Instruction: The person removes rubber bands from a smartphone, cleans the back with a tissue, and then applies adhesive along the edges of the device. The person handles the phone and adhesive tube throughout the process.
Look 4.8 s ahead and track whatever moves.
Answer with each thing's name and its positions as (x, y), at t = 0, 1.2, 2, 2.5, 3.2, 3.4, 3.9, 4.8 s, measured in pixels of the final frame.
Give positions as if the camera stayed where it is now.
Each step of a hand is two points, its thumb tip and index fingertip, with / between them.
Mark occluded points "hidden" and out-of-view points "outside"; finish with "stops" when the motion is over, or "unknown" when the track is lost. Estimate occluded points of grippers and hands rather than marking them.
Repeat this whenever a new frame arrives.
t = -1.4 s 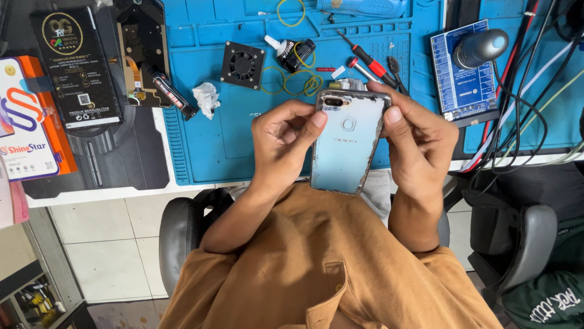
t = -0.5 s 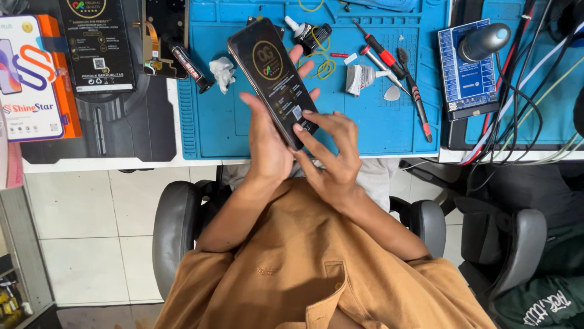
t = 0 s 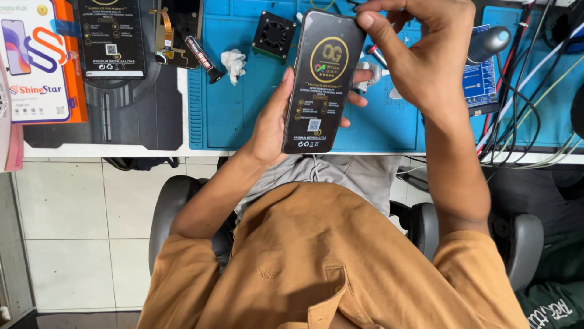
smartphone: (323, 82) (262, 48) (295, 58) (315, 69) (344, 79) (348, 84) (359, 94) (356, 125)
left hand: (283, 66)/(345, 63) (211, 40)/outside (245, 50)/(315, 48) (275, 69)/(332, 64) (263, 74)/(333, 48) (266, 72)/(333, 53) (321, 100)/(330, 46) (279, 72)/(322, 95)

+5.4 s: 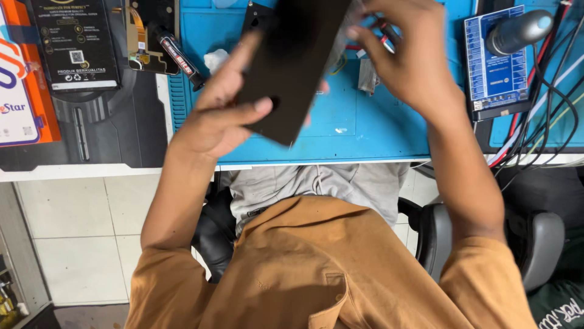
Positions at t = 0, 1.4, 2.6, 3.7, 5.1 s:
smartphone: (297, 62) (246, 17) (269, 34) (274, 38) (243, 10)
black adhesive tube with white nozzle: hidden hidden (324, 12) (338, 23) outside
small white tube cap: hidden hidden (312, 11) hidden (288, 8)
left hand: (268, 108)/(283, 35) (224, 29)/outside (234, 31)/(264, 5) (276, 62)/outside (268, 53)/outside
right hand: (354, 38)/(355, 20) (296, 48)/(293, 3) (307, 18)/(319, 10) (319, 29)/(320, 6) (376, 4)/outside

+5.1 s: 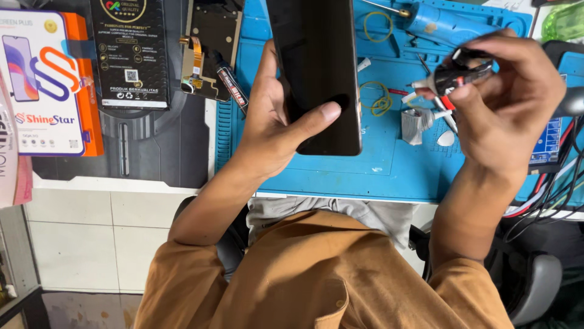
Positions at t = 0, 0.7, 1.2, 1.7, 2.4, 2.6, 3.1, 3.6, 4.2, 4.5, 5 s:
smartphone: (317, 64) (311, 65) (315, 68) (309, 68) (325, 78) stops
black adhesive tube with white nozzle: (459, 72) (416, 79) (415, 129) (407, 175) (410, 182) (408, 181) (403, 177) (405, 177) (406, 175) (405, 176) (415, 175)
left hand: (334, 111)/(305, 40) (318, 98)/(302, 51) (315, 98)/(306, 49) (331, 119)/(297, 49) (353, 134)/(302, 42) (354, 132)/(304, 44) (352, 132)/(305, 45) (353, 131)/(302, 44) (353, 130)/(302, 43) (352, 131)/(304, 44) (353, 133)/(306, 47)
right hand: (449, 81)/(469, 49) (430, 94)/(420, 70) (410, 132)/(411, 110) (403, 156)/(412, 155) (411, 163)/(420, 167) (408, 165)/(418, 165) (398, 168)/(412, 161) (403, 167)/(411, 160) (405, 163)/(414, 159) (408, 159)/(416, 160) (412, 159)/(422, 160)

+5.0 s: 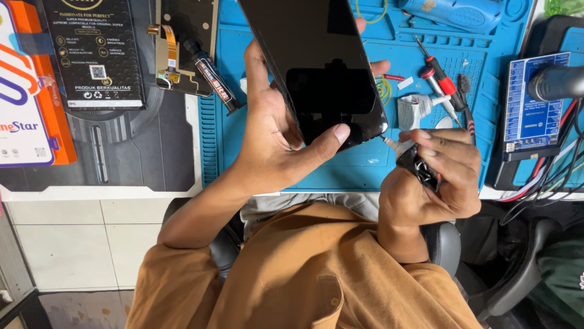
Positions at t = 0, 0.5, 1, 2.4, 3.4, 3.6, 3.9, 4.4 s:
smartphone: (316, 59) (317, 59) (317, 60) (351, 82) (358, 90) (359, 91) (363, 93) (365, 96)
black adhesive tube with white nozzle: (418, 165) (421, 165) (421, 168) (403, 202) (404, 208) stops
left hand: (350, 123)/(293, 24) (351, 125)/(296, 30) (348, 129)/(300, 26) (348, 143)/(311, 33) (348, 153)/(324, 39) (344, 156)/(329, 38) (347, 157)/(327, 42) (347, 158)/(328, 43)
right hand: (414, 148)/(425, 150) (421, 147)/(431, 149) (422, 150)/(433, 150) (384, 180)/(403, 179) (382, 192)/(405, 185) (379, 191)/(404, 187) (377, 193)/(402, 185) (381, 190)/(402, 186)

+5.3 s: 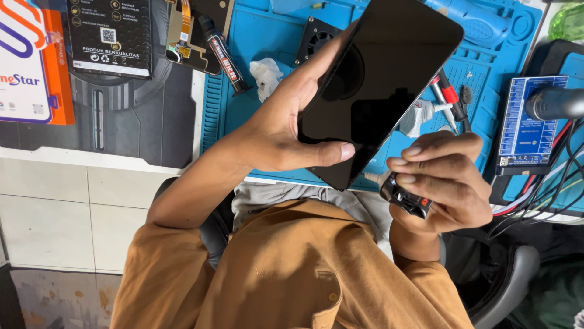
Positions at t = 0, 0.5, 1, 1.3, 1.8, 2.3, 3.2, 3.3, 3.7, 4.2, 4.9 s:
smartphone: (377, 91) (379, 94) (379, 96) (381, 98) (383, 102) (383, 107) (382, 112) (383, 112) (382, 117) stops
black adhesive tube with white nozzle: (404, 196) (403, 200) (402, 202) (405, 203) (408, 202) (409, 202) (412, 203) (419, 197) (412, 202) (414, 203) (428, 194)
left hand: (347, 153)/(341, 44) (350, 157)/(349, 44) (349, 157)/(351, 46) (349, 159)/(353, 46) (347, 164)/(352, 54) (341, 168)/(350, 60) (341, 172)/(349, 68) (340, 172)/(348, 69) (339, 175)/(351, 70) stops
right hand: (376, 179)/(401, 179) (386, 177)/(407, 182) (381, 178)/(408, 180) (385, 186)/(414, 181) (381, 185)/(412, 177) (386, 187)/(413, 184) (394, 184)/(420, 180) (391, 184)/(422, 179) (398, 183)/(419, 183) (402, 178)/(424, 181) (404, 181)/(429, 181)

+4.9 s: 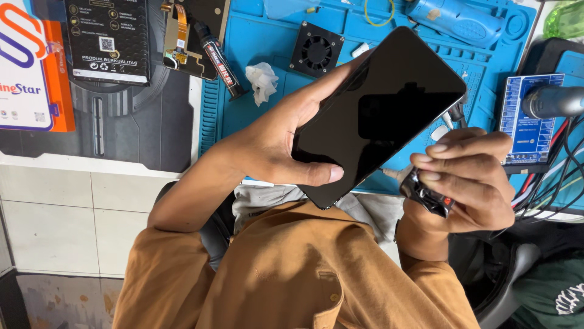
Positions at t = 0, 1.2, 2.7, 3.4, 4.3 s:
black adhesive tube with white nozzle: (424, 192) (428, 193) (435, 186) (445, 182) (448, 182)
left hand: (335, 176)/(346, 72) (335, 178)/(350, 72) (334, 180)/(356, 71) (334, 179)/(361, 71) (334, 181)/(363, 74)
right hand: (400, 179)/(426, 179) (418, 166)/(439, 174) (425, 163)/(444, 169) (434, 159)/(450, 166) (447, 149)/(460, 162)

